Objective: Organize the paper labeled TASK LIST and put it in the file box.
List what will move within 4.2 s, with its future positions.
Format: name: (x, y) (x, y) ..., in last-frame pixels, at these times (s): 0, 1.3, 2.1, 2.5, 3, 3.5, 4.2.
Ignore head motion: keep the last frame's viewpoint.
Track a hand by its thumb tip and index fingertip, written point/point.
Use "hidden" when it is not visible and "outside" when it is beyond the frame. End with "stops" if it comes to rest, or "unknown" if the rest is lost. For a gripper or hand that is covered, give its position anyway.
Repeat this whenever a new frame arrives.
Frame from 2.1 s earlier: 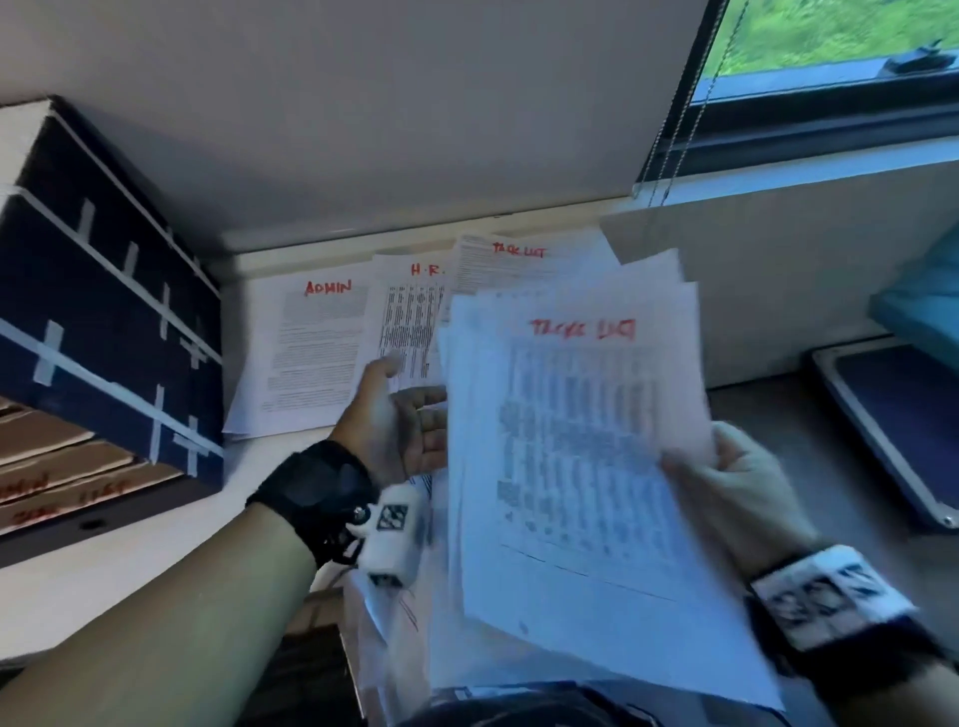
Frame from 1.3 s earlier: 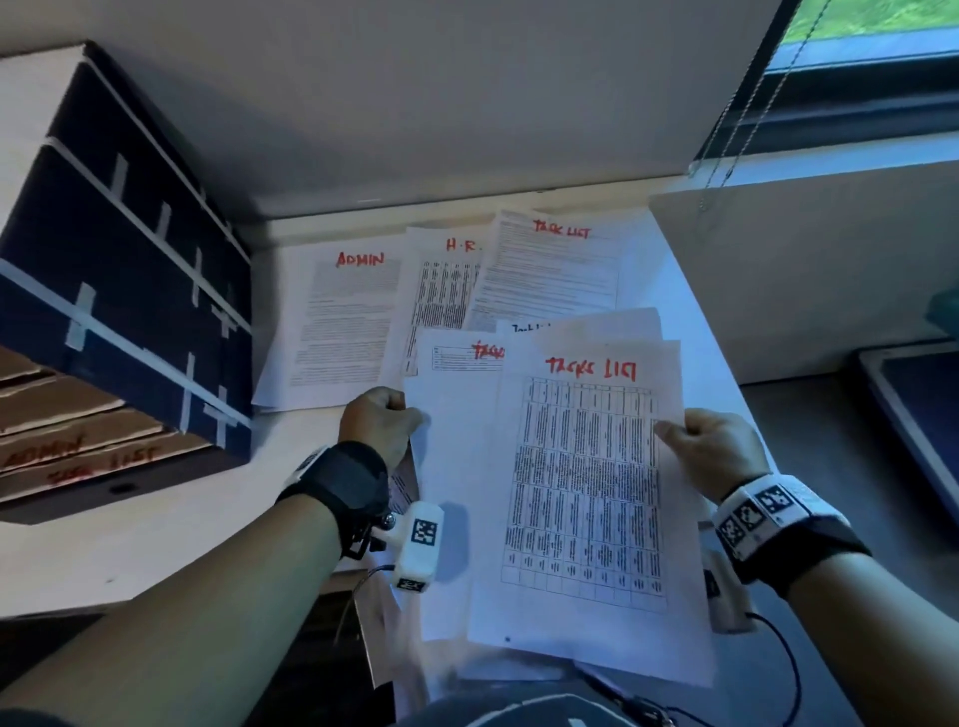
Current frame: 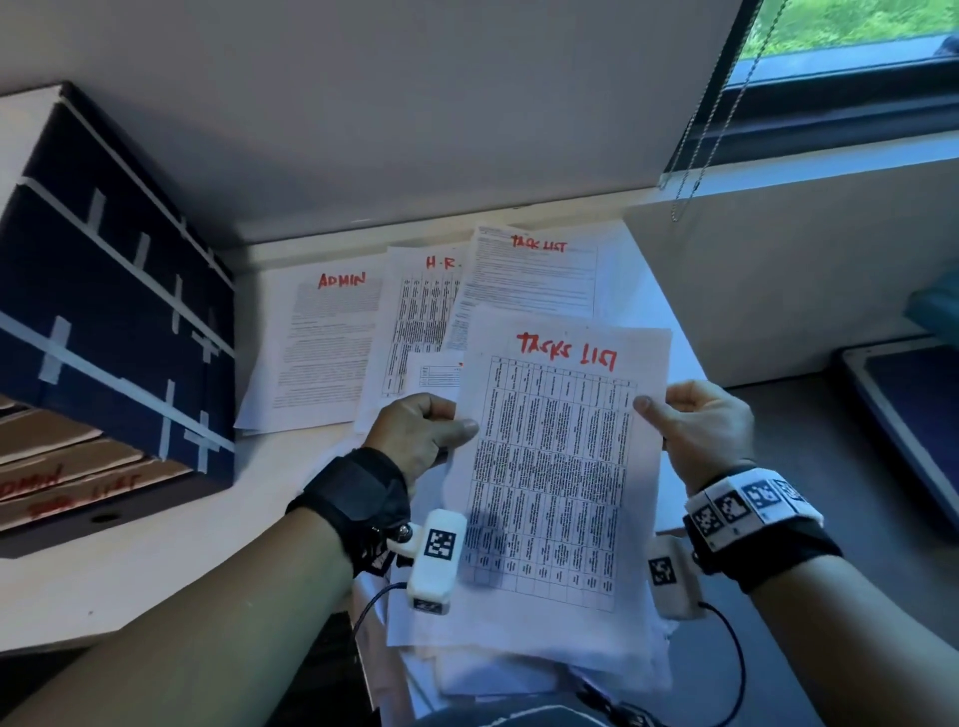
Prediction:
bunch of papers headed TASKS LIST in red: (548, 477) (537, 513) (530, 512) (522, 496) (519, 502) (521, 509) (523, 518)
left hand: (476, 433)/(462, 422) (465, 440)/(475, 440) (446, 436)/(446, 426) (422, 428)/(419, 391) (430, 435)/(437, 405) (431, 443)/(454, 410) (436, 446)/(463, 411)
right hand: (634, 397)/(649, 404) (614, 429)/(651, 369) (614, 428)/(611, 414) (647, 463)/(651, 460) (634, 470)/(642, 461) (628, 476)/(641, 463) (625, 473)/(628, 468)

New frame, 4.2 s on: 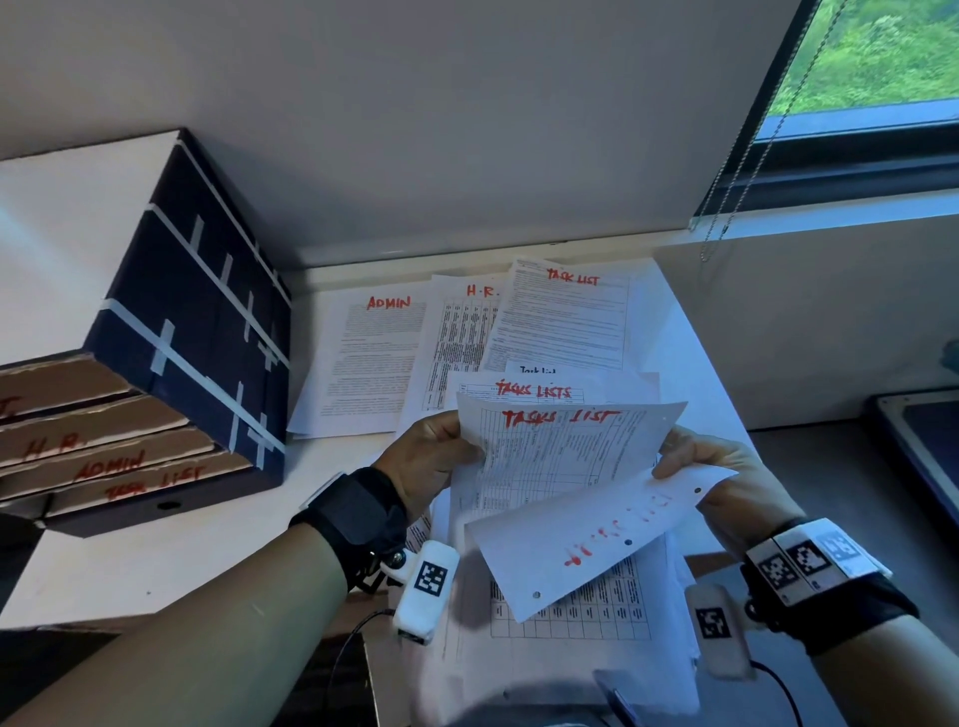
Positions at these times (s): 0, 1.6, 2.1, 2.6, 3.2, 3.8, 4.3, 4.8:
bunch of papers headed TASKS LIST in red: (557, 528) hidden (554, 553) (560, 542) (550, 530) (541, 529) (542, 526) (580, 543)

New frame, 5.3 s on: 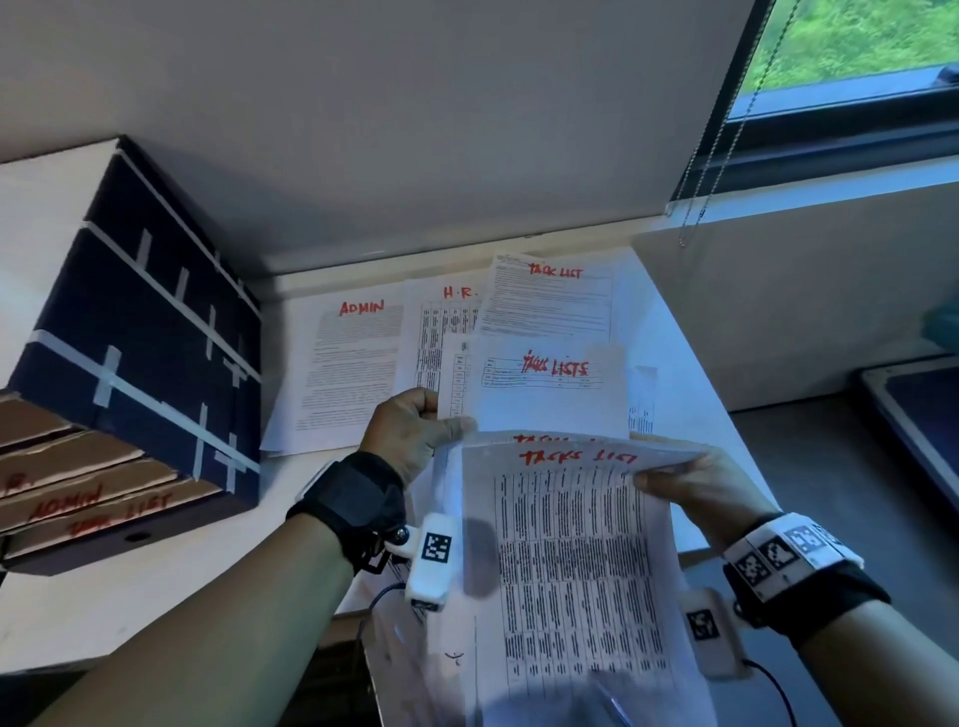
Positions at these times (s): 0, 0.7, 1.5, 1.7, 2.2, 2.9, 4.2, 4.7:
bunch of papers headed TASKS LIST in red: (566, 540) (537, 519) (526, 535) (537, 539) (530, 530) (512, 457) (542, 410) (530, 301)
left hand: (472, 430)/(457, 422) (432, 434)/(417, 385) (456, 422)/(424, 442) (455, 425)/(439, 442) (452, 421)/(427, 441) (461, 372)/(446, 330) (512, 442)/(514, 452) (459, 463)/(442, 447)
right hand: (635, 485)/(623, 455) (680, 547)/(665, 542) (622, 494)/(630, 481) (624, 474)/(616, 448) (617, 443)/(612, 420) (583, 422)/(582, 397) (645, 488)/(636, 491) (612, 356)/(606, 366)

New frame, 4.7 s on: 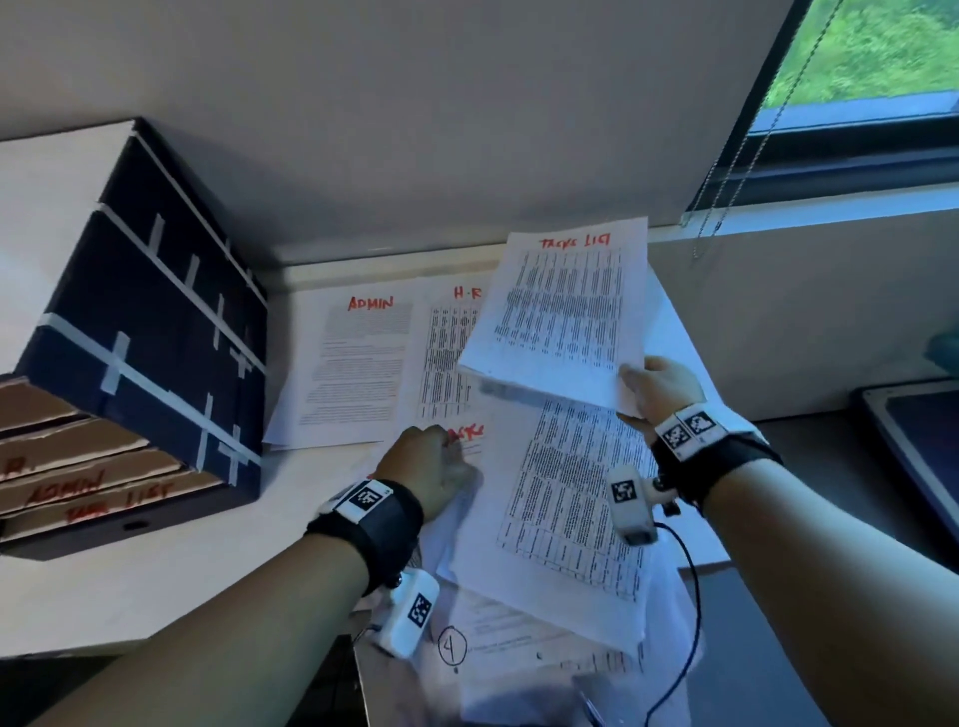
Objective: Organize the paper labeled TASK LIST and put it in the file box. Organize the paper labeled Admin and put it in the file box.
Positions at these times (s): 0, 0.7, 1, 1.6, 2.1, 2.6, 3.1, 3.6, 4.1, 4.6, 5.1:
sheet headed Task List in black: (566, 502) (612, 509) (730, 523) (659, 507) (612, 527) (496, 491) (524, 486) (567, 356) (549, 343) stops
text sheet headed TASKS LIST in red: (468, 447) (468, 447) (518, 546) (490, 526) (431, 520) hidden hidden hidden hidden hidden hidden
table sheet headed Admin: hidden hidden hidden hidden hidden (554, 658) (554, 658) (554, 658) (554, 658) (565, 548) (655, 579)
left hand: (465, 467)/(448, 449) (533, 522)/(523, 528) (488, 495)/(467, 479) (429, 439)/(424, 435) (399, 399)/(397, 399) (379, 363)/(366, 356) (453, 446)/(451, 445) (421, 370)/(426, 363) (465, 506)/(449, 468) (504, 504)/(484, 511) (504, 495)/(495, 514)
right hand: (624, 367)/(617, 376) (672, 503)/(711, 513) (788, 529)/(788, 526) (728, 507)/(708, 491) (650, 505)/(638, 485) (559, 493)/(545, 471) (569, 478)/(586, 433) (618, 407)/(612, 404) (600, 352)/(620, 359) (626, 520)/(671, 545) (719, 557)/(709, 542)

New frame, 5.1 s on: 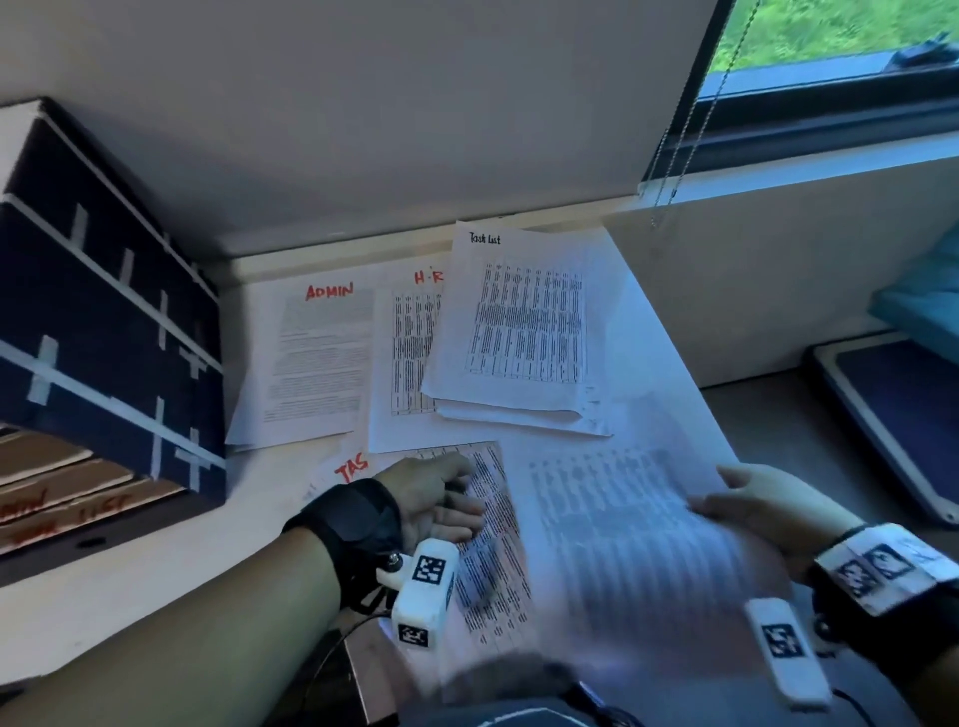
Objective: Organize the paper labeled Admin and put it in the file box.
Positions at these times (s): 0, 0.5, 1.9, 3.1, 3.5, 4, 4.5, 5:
table sheet headed Admin: (629, 540) (604, 459) (595, 470) (553, 392) (589, 348) stops
second table sheet headed Admin: (487, 547) (461, 558) (451, 465) hidden hidden hidden hidden hidden
stack of printed papers headed Admin: hidden hidden hidden (530, 532) (530, 532) (530, 532) (530, 532) (490, 558)
left hand: (479, 473)/(472, 494) (471, 354)/(487, 382) (412, 411)/(411, 419) (494, 377)/(492, 371) (460, 465)/(426, 433) (465, 493)/(423, 445) (445, 464)/(429, 430) (435, 488)/(435, 439)
right hand: (689, 513)/(679, 500) (712, 427)/(685, 408) (662, 437)/(654, 439) (633, 463)/(627, 450) (657, 395)/(659, 395) (641, 456)/(675, 474) (608, 550)/(645, 520) (589, 596)/(603, 572)

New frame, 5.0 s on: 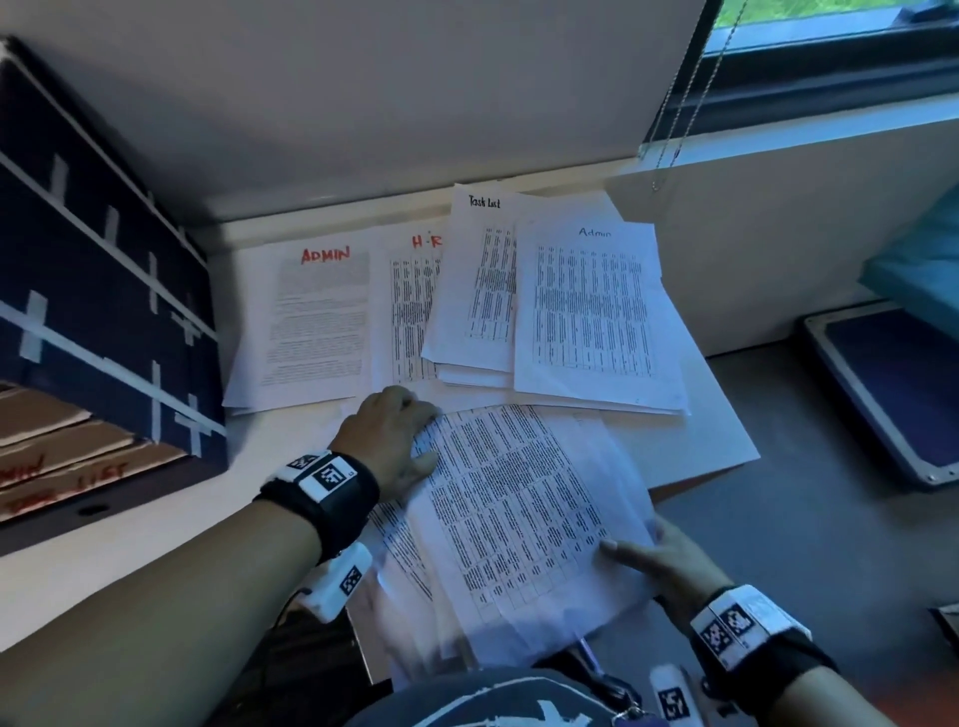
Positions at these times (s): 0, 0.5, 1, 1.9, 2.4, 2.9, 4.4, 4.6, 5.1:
stack of printed papers headed Admin: (509, 502) (458, 499) (436, 503) (426, 489) (402, 429) (364, 333) (503, 487) (517, 491) (542, 485)
left hand: (438, 451)/(437, 403) (416, 471)/(417, 418) (392, 486)/(362, 469) (395, 476)/(395, 462) unknown
right hand: (595, 549)/(605, 529) (570, 541)/(564, 520) (553, 497)/(580, 478) (487, 488)/(510, 427) (493, 483)/(491, 423) (571, 272)/(510, 284) (569, 488)/(586, 489) (578, 466)/(579, 459) (593, 456)/(576, 424)

